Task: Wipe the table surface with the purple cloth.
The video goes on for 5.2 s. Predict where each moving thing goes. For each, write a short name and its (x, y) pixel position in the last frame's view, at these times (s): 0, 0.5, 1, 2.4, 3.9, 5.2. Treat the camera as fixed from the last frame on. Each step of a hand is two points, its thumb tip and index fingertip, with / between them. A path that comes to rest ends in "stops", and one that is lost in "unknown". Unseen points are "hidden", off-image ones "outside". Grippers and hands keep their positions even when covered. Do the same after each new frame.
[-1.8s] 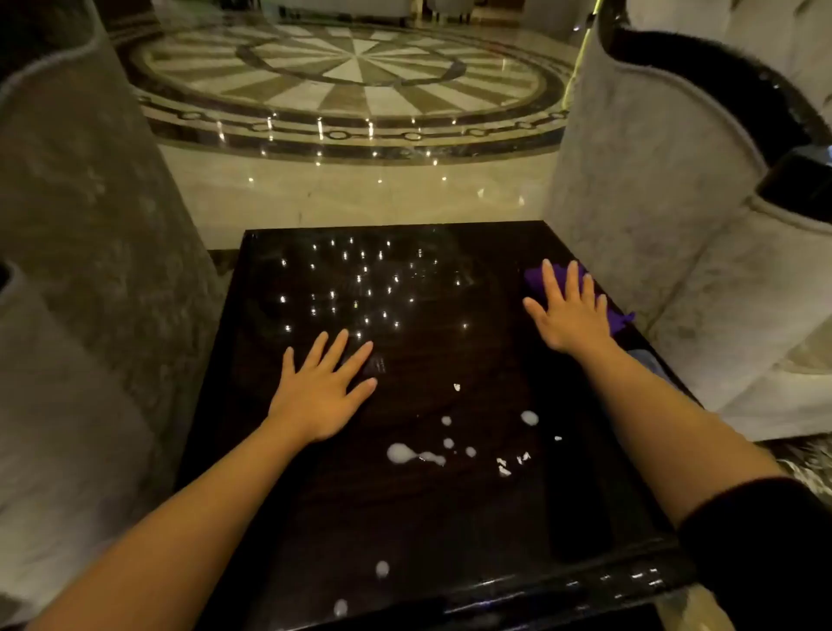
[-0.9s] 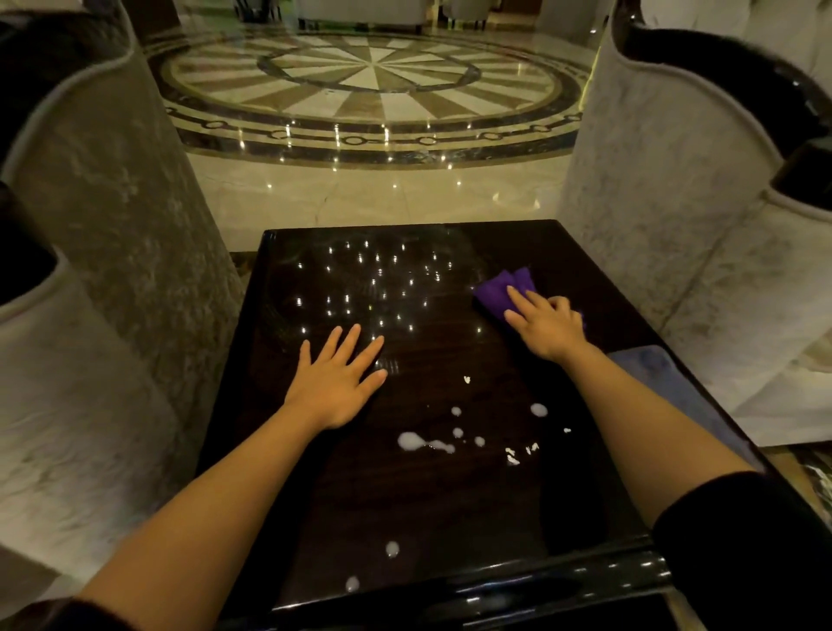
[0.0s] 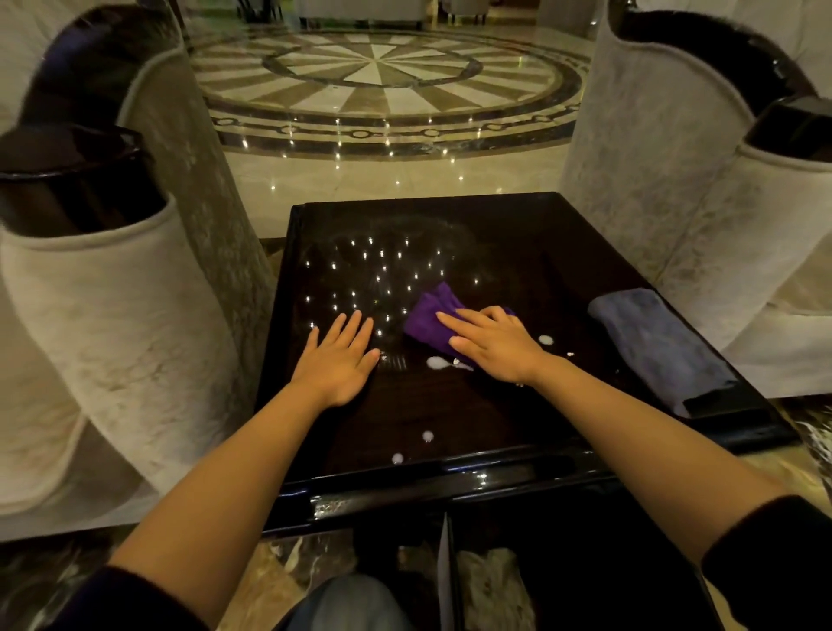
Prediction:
purple cloth: (445, 323) (442, 360) (476, 402) (547, 307) (567, 431) (416, 394)
left hand: (375, 347)/(365, 315) (375, 348)/(365, 317) (375, 348)/(365, 317) (376, 347)/(366, 315) (375, 347)/(365, 316) (359, 389)/(360, 353)
right hand: (449, 337)/(437, 310) (458, 372)/(432, 358) (493, 414)/(464, 396) (554, 311)/(545, 281) (573, 462)/(549, 419) (446, 397)/(390, 375)

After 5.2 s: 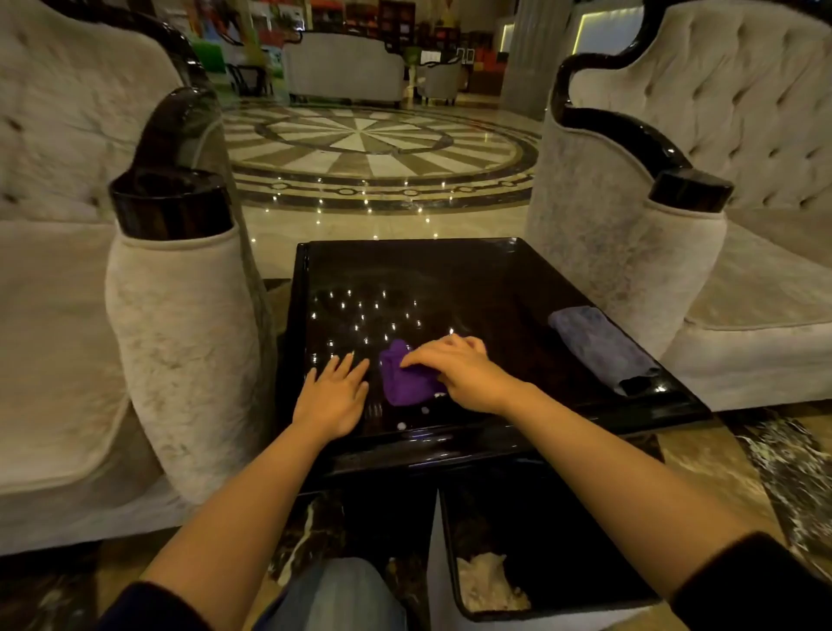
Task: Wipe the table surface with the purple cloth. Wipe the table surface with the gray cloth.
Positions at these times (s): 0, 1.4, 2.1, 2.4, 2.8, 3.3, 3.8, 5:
purple cloth: (416, 372) (532, 413) (557, 411) (578, 418) (608, 437) (564, 319) (541, 272) (539, 282)
left hand: (366, 380)/(365, 353) (366, 380)/(364, 356) (365, 380)/(363, 355) (365, 380)/(363, 356) (366, 378)/(363, 355) (406, 333)/(401, 310) (393, 310)/(388, 289) (393, 312)/(385, 295)
right hand: (439, 378)/(395, 360) (528, 454)/(511, 438) (528, 393)/(545, 364) (558, 422)/(564, 378) (597, 443)/(598, 394) (560, 320)/(556, 279) (534, 269)/(522, 246) (556, 339)/(567, 308)

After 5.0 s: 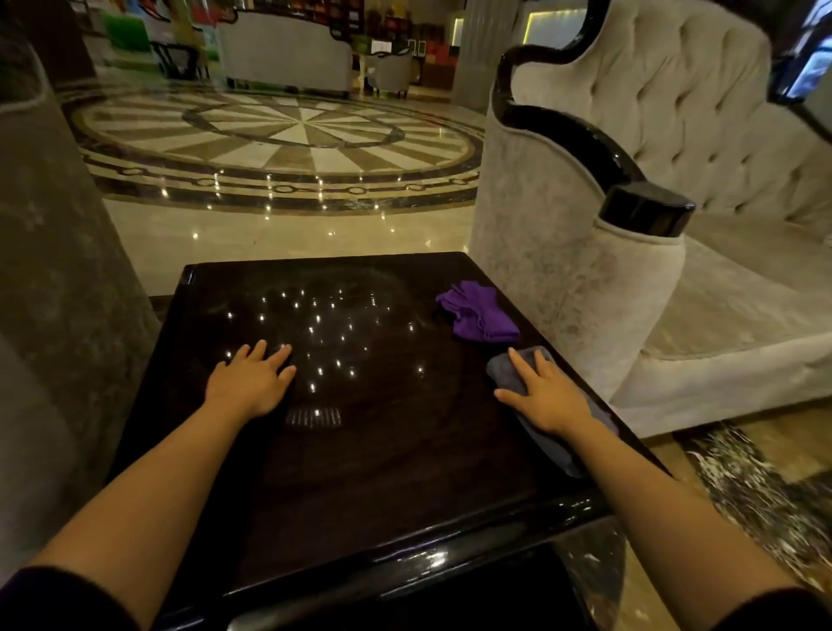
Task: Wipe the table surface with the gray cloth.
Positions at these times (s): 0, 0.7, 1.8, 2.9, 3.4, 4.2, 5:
gray cloth: (549, 407) (406, 358) (392, 548) (491, 389) (448, 497) (547, 390) (541, 394)
left hand: (291, 365)/(284, 339) (246, 422)/(244, 387) (244, 424)/(242, 388) (245, 421)/(242, 387) (243, 423)/(242, 388) (242, 422)/(239, 386) (249, 420)/(246, 385)
right hand: (497, 389)/(510, 347) (381, 337)/(376, 305) (351, 549)/(316, 523) (459, 373)/(464, 348) (415, 501)/(389, 464) (517, 357)/(508, 328) (479, 381)/(502, 351)

